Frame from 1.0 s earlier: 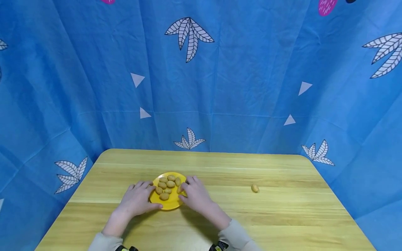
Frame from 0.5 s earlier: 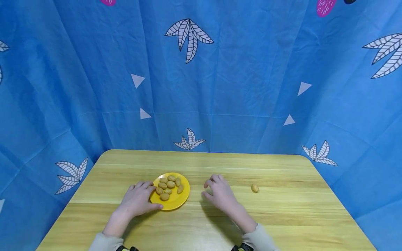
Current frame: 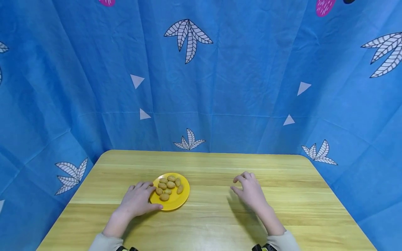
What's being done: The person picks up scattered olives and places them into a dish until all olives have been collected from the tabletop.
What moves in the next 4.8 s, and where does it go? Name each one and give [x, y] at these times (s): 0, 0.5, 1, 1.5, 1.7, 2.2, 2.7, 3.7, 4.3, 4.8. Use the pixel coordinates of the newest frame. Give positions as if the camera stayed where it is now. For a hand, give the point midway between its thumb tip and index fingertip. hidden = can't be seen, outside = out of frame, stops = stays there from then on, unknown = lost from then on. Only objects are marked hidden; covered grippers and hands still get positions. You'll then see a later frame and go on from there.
tan olive: [255, 188] [254, 188] [254, 188] [255, 188] [252, 188] [237, 187] [217, 189] [181, 195] [174, 195] [173, 192]
right hand: [233, 185] [250, 182] [255, 187] [255, 188] [253, 188] [238, 188] [219, 190] [183, 195] [177, 195] [176, 193]

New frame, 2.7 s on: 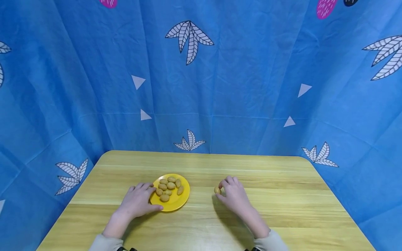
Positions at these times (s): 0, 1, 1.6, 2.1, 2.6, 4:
tan olive: [217, 190] [181, 196] [174, 196] stops
right hand: [219, 192] [183, 196] [177, 196] [176, 194] [175, 194] [193, 183]

